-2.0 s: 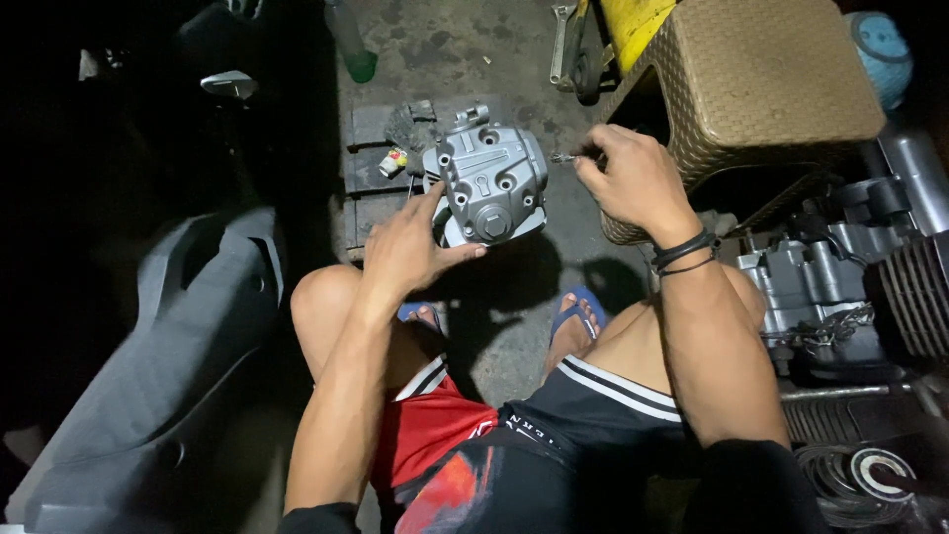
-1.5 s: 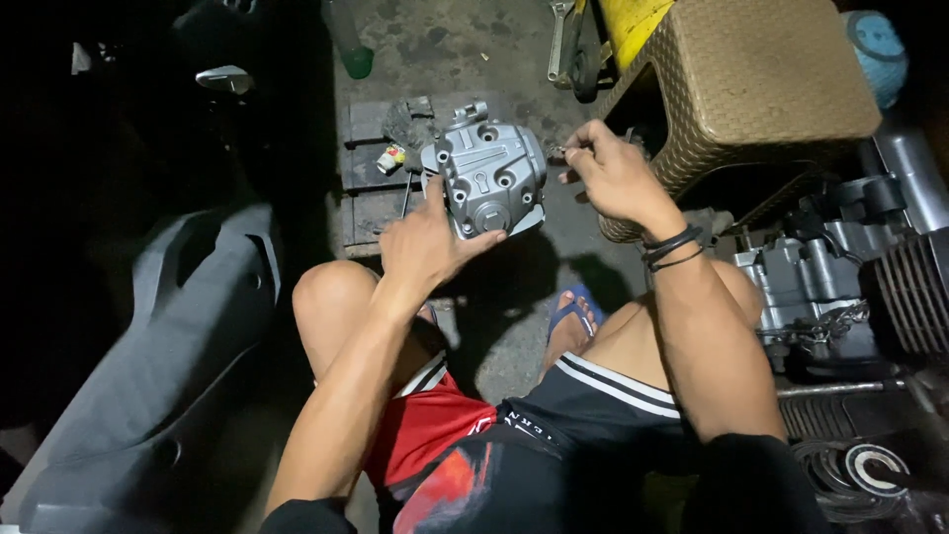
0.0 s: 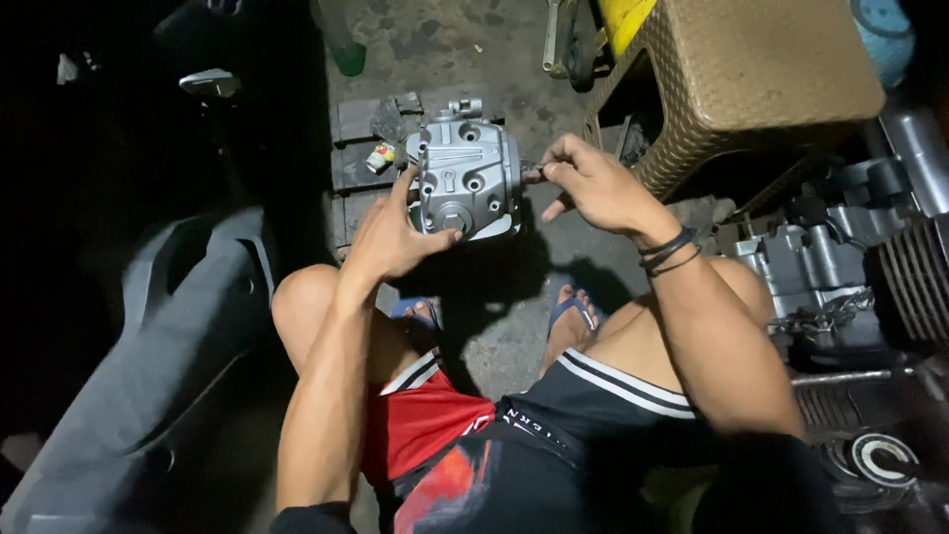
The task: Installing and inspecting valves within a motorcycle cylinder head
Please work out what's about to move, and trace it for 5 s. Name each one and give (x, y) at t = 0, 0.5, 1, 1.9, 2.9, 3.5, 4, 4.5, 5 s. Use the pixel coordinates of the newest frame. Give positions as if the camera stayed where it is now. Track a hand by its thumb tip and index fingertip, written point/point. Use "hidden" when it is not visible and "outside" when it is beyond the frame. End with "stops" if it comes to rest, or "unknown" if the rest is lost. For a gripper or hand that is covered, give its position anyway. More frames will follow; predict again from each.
small slim metal tool: (537, 171) (546, 155) (529, 206) (537, 195) (537, 192) (526, 206) stops
right hand: (550, 169)/(544, 171) (552, 160)/(561, 152) (542, 213)/(543, 199) (547, 197)/(553, 199) (546, 192)/(559, 196) (535, 207)/(543, 205) (547, 193)/(557, 199) (547, 199)/(557, 202) (537, 202)/(550, 209)

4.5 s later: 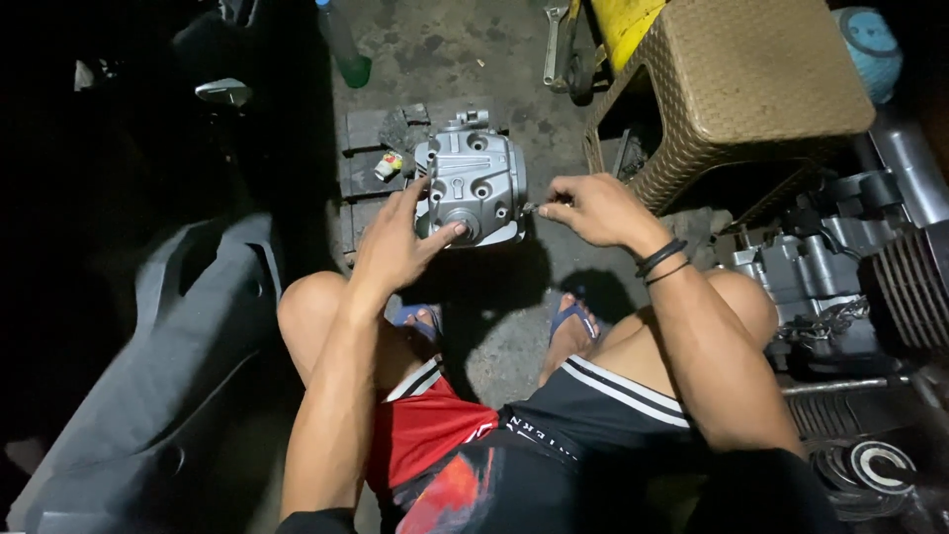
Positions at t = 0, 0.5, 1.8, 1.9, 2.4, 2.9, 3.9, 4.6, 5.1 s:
small slim metal tool: (538, 208) (531, 208) (534, 205) (536, 199) (527, 211) (526, 212) (500, 242) (481, 245) (487, 242)
left hand: (458, 231)/(426, 183) (457, 228)/(422, 181) (457, 229)/(423, 181) (457, 227)/(422, 181) (457, 227)/(421, 181) (456, 228)/(422, 181) (446, 260)/(422, 213) stops
right hand: (548, 207)/(558, 210) (538, 210)/(551, 217) (546, 212)/(555, 220) (548, 204)/(557, 209) (538, 216)/(549, 220) (534, 222)/(544, 228) (506, 246)/(516, 242) (485, 251)/(499, 248) (489, 246)/(506, 246)

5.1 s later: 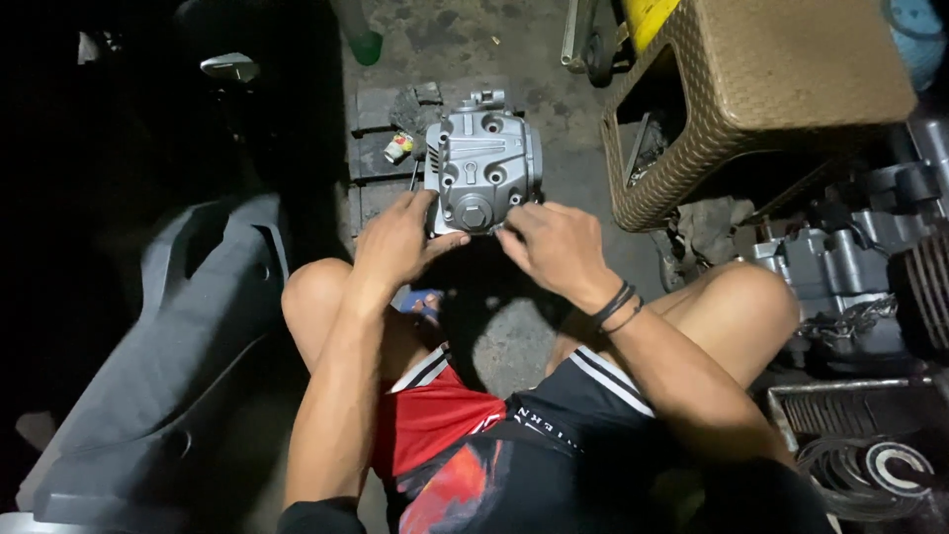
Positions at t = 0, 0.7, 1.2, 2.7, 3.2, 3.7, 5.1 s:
small slim metal tool: (500, 227) (517, 216) (535, 204) (522, 213) (523, 221) (530, 216) (553, 202)
right hand: (502, 232)/(519, 231) (518, 216)/(537, 223) (538, 209)/(557, 210) (529, 220)/(542, 217) (526, 233)/(546, 229) (532, 225)/(548, 221) (552, 209)/(574, 214)

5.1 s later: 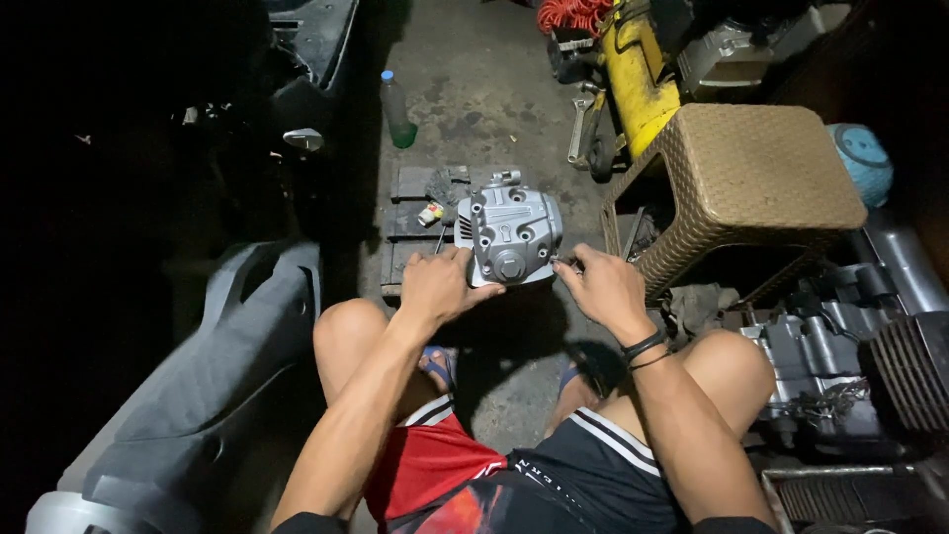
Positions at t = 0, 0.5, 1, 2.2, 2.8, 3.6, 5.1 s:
left hand: (498, 289)/(463, 265) (499, 290)/(468, 263) (495, 288)/(470, 260) (494, 285)/(467, 256) (492, 289)/(468, 258) (473, 293)/(454, 264) (487, 287)/(461, 265)
right hand: (563, 268)/(582, 274) (560, 276)/(579, 272) (548, 276)/(563, 283) (528, 209)/(532, 200) (525, 228)/(526, 218) (501, 241)/(503, 229) (556, 189)/(568, 182)

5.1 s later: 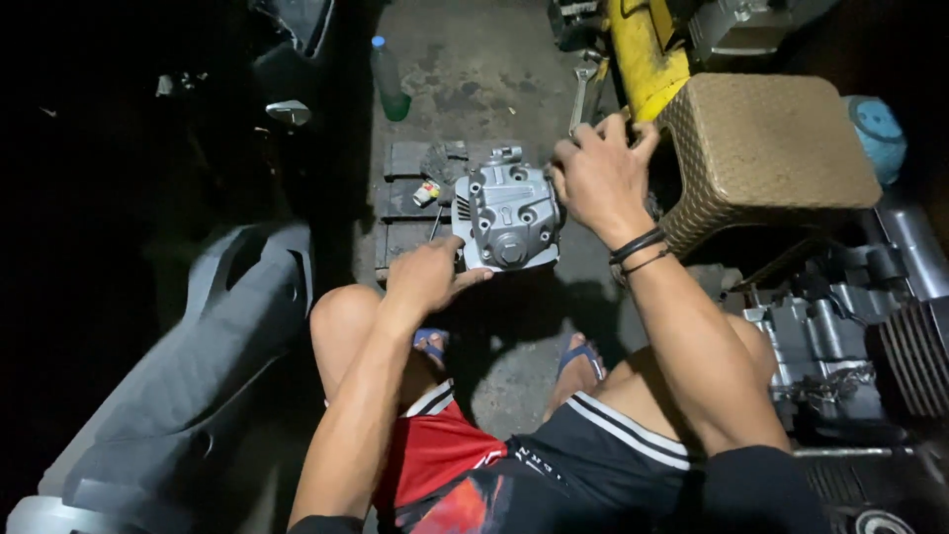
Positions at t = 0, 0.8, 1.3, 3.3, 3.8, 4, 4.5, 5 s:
right hand: (557, 170)/(570, 162) (533, 164)/(540, 156) (534, 166)/(542, 158) (734, 384)/(735, 388) unknown

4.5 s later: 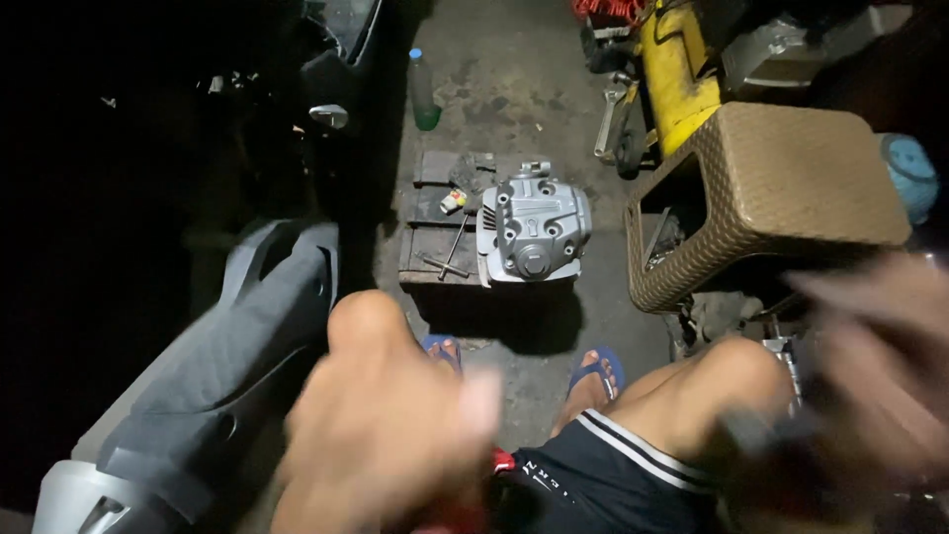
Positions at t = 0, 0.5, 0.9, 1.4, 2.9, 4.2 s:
small slim metal tool: hidden (607, 196) (603, 191) (598, 202) (572, 221) hidden
left hand: (475, 295)/(481, 288) (538, 248)/(514, 197) (543, 263)/(504, 199) (537, 261)/(503, 202) stops
right hand: (731, 257)/(721, 238) (613, 188)/(619, 201) (614, 187)/(613, 201) (610, 194)/(608, 213) (575, 225)/(584, 223) (580, 210)/(594, 212)

